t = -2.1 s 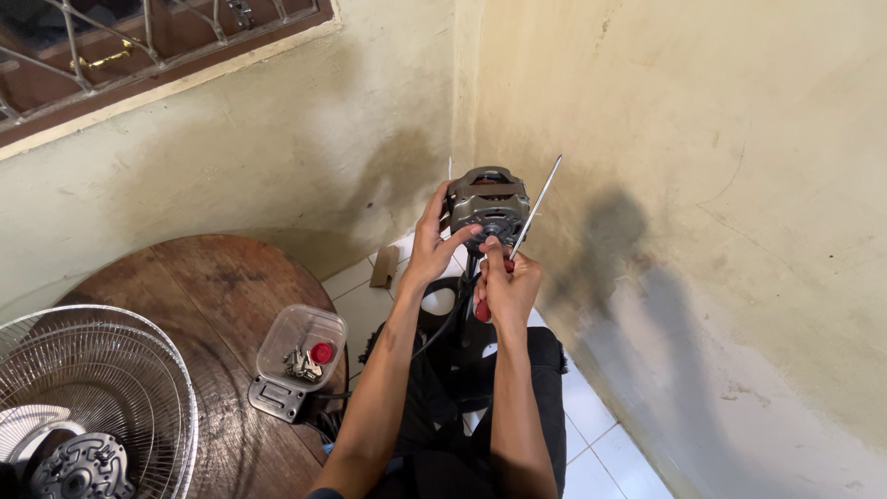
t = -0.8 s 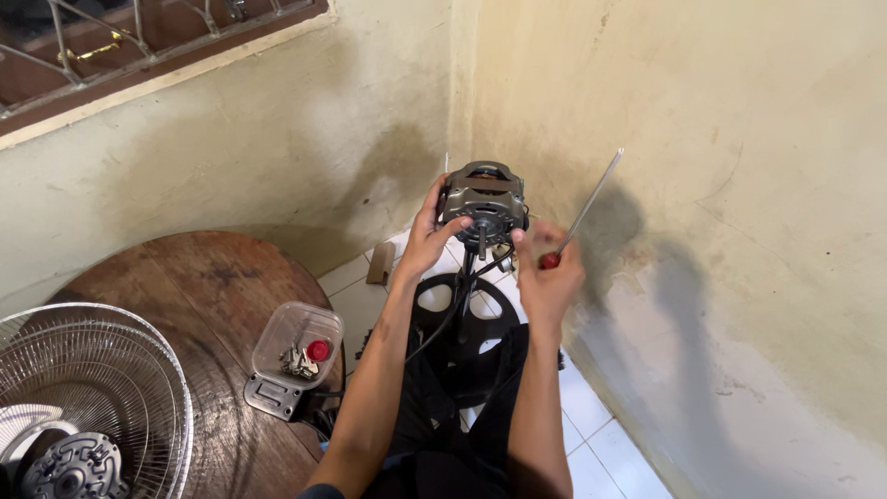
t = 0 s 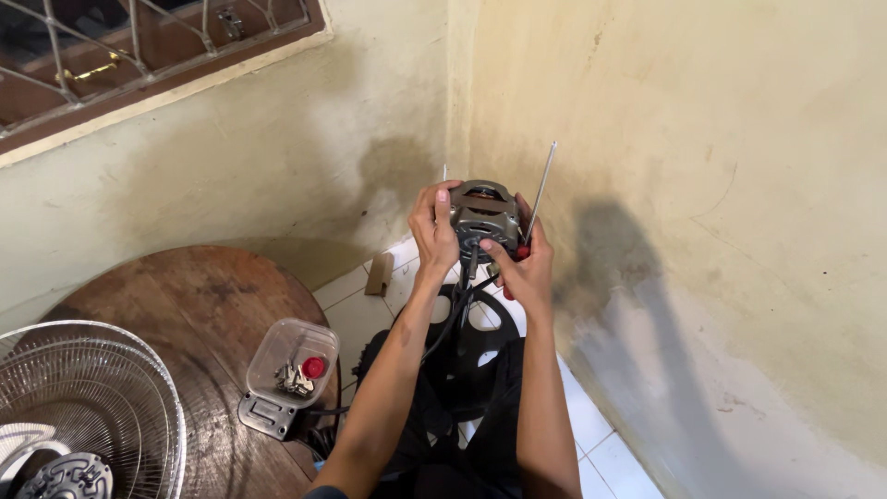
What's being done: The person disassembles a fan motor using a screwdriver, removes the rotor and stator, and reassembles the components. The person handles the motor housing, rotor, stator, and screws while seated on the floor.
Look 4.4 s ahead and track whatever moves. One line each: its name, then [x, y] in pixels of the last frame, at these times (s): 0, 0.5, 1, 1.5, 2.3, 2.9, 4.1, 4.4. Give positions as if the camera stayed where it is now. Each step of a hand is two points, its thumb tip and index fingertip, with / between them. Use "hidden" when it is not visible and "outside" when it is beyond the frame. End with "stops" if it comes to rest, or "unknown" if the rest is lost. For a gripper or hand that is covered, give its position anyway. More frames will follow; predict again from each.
red-handled screwdriver: [531, 226] [527, 235] [542, 255] [540, 249] [555, 226] [535, 223] stops
left hand: [443, 189]/[457, 184] [432, 184]/[460, 181] [451, 235]/[442, 209] [444, 229]/[440, 218] [433, 188]/[452, 185] [437, 192]/[455, 186] [437, 202]/[449, 195] [435, 202]/[449, 195]
right hand: [481, 242]/[515, 196] [482, 246]/[522, 203] [499, 247]/[514, 238] [500, 242]/[513, 243] [493, 250]/[529, 208] [479, 246]/[514, 203] [486, 250]/[520, 197] [485, 251]/[514, 201]

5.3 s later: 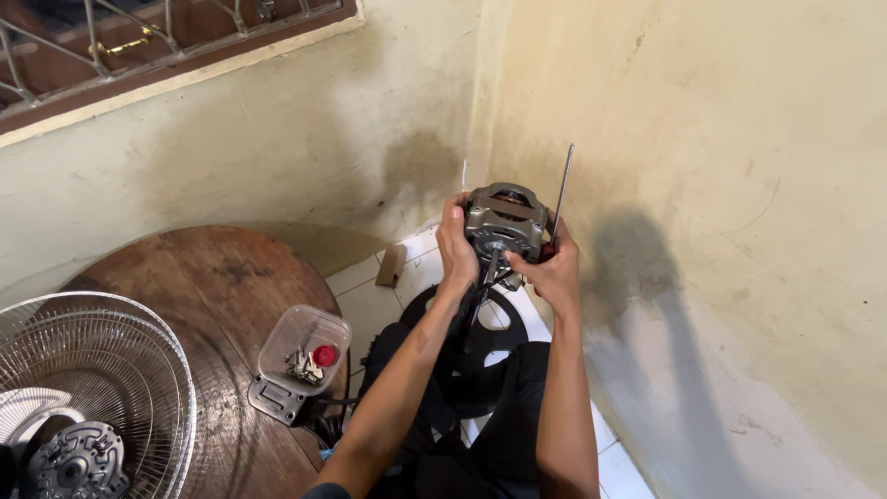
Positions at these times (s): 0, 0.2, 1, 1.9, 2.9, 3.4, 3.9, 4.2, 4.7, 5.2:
red-handled screwdriver: [556, 222] [548, 226] [552, 235] [588, 234] [556, 230] [550, 222] [551, 224] [555, 222] [559, 227] [560, 230]
left hand: [451, 207]/[471, 200] [445, 209]/[472, 203] [465, 204]/[474, 200] [524, 186]/[510, 189] [480, 196]/[495, 186] [477, 198]/[485, 188] [489, 191]/[491, 174] [518, 183]/[512, 163] [486, 200]/[489, 188] [494, 238]/[485, 189]
right hand: [504, 256]/[529, 212] [497, 263]/[526, 221] [503, 261]/[533, 217] [520, 261]/[573, 209] [504, 238]/[542, 202] [503, 234]/[537, 201] [503, 233]/[538, 198] [506, 235]/[540, 199] [518, 236]/[545, 200] [527, 234]/[546, 201]

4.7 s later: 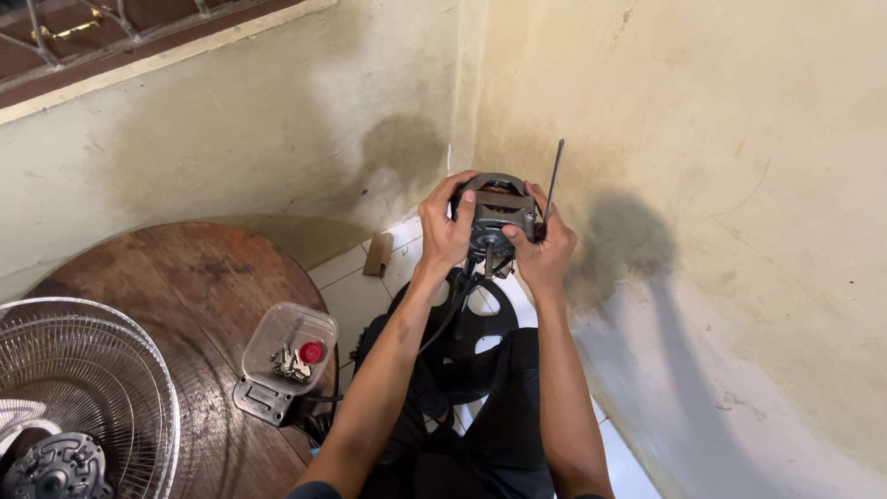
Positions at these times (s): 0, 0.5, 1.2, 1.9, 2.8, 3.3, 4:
red-handled screwdriver: [546, 213] [547, 216] [544, 208] [481, 267] [321, 313] [345, 294] [494, 291]
left hand: [471, 187]/[474, 175] [480, 226]/[470, 175] [487, 222]/[468, 175] [361, 274]/[354, 251] [317, 351]/[318, 346] [334, 330]/[330, 323] [458, 293]/[461, 281]
right hand: [504, 224]/[532, 186] [514, 221]/[532, 187] [489, 238]/[525, 186] [440, 265]/[450, 259] [318, 340]/[326, 336] [338, 322]/[342, 321] [468, 300]/[462, 303]

